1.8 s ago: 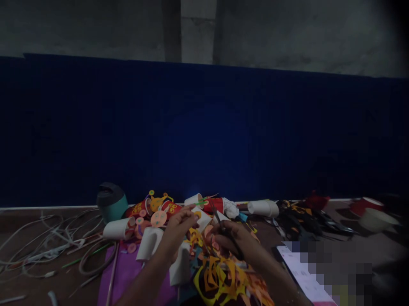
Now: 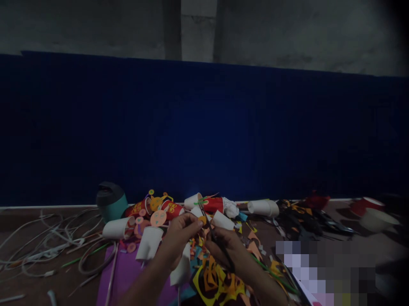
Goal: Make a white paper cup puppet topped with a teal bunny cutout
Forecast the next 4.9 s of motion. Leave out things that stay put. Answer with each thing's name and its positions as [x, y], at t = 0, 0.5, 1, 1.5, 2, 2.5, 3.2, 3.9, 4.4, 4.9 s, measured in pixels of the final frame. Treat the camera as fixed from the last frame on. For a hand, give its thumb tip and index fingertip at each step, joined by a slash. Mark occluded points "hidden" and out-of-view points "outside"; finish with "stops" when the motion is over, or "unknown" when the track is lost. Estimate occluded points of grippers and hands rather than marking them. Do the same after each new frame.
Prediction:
black-handled scissors: [213, 235] [214, 239] [217, 234] [220, 228] [221, 228] [217, 234] [213, 237] stops
small orange paper cutout: [203, 220] [200, 223] [207, 242] [210, 228] [210, 228] [207, 222] [206, 221] [205, 221] [203, 223] [200, 225]
left hand: [204, 221]/[201, 227] [202, 224]/[197, 228] [206, 243]/[205, 245] [210, 231]/[207, 234] [211, 231]/[207, 232] [207, 225]/[204, 228] [205, 225]/[203, 226] [205, 225]/[201, 227] [203, 225]/[198, 226] [201, 228]/[197, 226]
right hand: [203, 243]/[212, 250] [204, 248]/[213, 254] [206, 238]/[210, 239] [210, 231]/[214, 235] [212, 230]/[215, 234] [206, 238]/[208, 236] [202, 243]/[203, 241] [202, 241]/[208, 248] [203, 246]/[208, 250] [201, 249]/[209, 255]

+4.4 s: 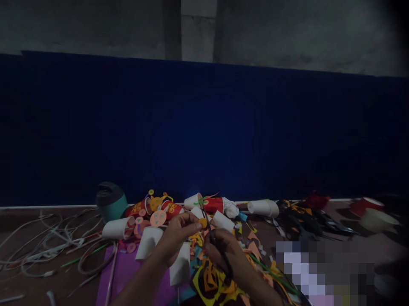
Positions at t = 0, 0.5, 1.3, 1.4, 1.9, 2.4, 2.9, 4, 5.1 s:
black-handled scissors: [212, 236] [211, 238] [219, 232] [219, 233] [220, 231] [213, 236] [210, 238] [218, 234] [214, 234]
small orange paper cutout: [203, 223] [200, 225] [211, 231] [211, 230] [211, 230] [205, 224] [202, 226] [209, 238] [205, 225]
left hand: [203, 225]/[198, 226] [201, 228]/[197, 227] [209, 233]/[207, 233] [209, 232]/[206, 235] [210, 231]/[206, 233] [204, 224]/[201, 227] [203, 227]/[198, 226] [209, 238]/[206, 238] [203, 224]/[199, 226]
right hand: [203, 246]/[208, 251] [201, 250]/[209, 255] [209, 236]/[214, 240] [208, 237]/[215, 242] [208, 234]/[213, 237] [204, 245]/[208, 243] [202, 253]/[205, 248] [207, 236]/[212, 240] [204, 242]/[207, 239]

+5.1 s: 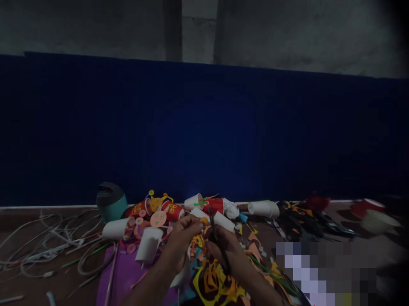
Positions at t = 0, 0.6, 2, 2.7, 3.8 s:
black-handled scissors: [214, 235] [225, 227] [210, 237] [210, 238] [209, 241]
left hand: [204, 224]/[200, 227] [213, 234]/[210, 234] [205, 230]/[198, 229] [204, 231]/[197, 229] [201, 234]/[195, 232]
right hand: [204, 243]/[207, 240] [215, 228]/[217, 232] [201, 251]/[205, 250] [202, 255]/[207, 254] [202, 260]/[208, 259]

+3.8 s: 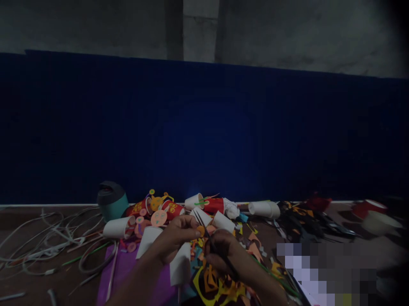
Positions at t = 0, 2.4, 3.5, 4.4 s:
black-handled scissors: [210, 241] hidden [218, 261] [220, 255]
small orange paper cutout: [200, 230] [196, 236] [188, 228] outside
left hand: [202, 234]/[196, 232] [197, 240]/[197, 236] [190, 232]/[187, 228] outside

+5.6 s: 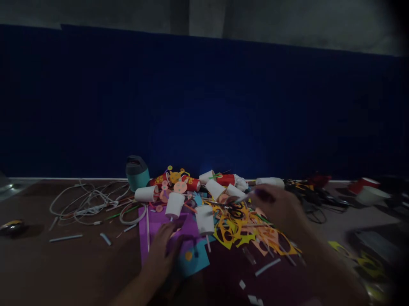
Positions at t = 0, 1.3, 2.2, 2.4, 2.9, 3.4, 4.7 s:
white marker pen: [242, 199] [205, 242] stops
left hand: [182, 239]/[183, 226] [178, 263]/[180, 265] stops
right hand: [242, 201]/[239, 198] [194, 240]/[197, 243] [193, 244]/[197, 249] [193, 246]/[196, 250] stops

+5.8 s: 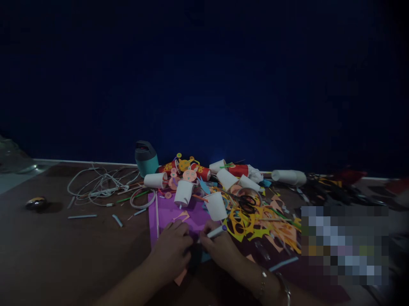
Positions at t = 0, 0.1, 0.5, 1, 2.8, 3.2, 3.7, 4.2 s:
small orange paper cutout: hidden hidden hidden hidden hidden [216, 211] [217, 199] [220, 193]
white marker pen: [214, 232] [214, 232] [215, 232] [214, 232] [249, 228] stops
left hand: [188, 251]/[189, 253] [188, 251]/[189, 252] [187, 251]/[189, 253] [186, 251]/[190, 252] [199, 243]/[203, 242] [213, 216]/[213, 210] [208, 218]/[208, 204] [220, 208]/[207, 187]
right hand: [203, 236]/[206, 239] [204, 237]/[207, 240] [205, 236]/[207, 238] [205, 235]/[206, 237] [252, 218]/[236, 205] [227, 212]/[222, 215] [220, 197]/[220, 201] [223, 191]/[220, 195]

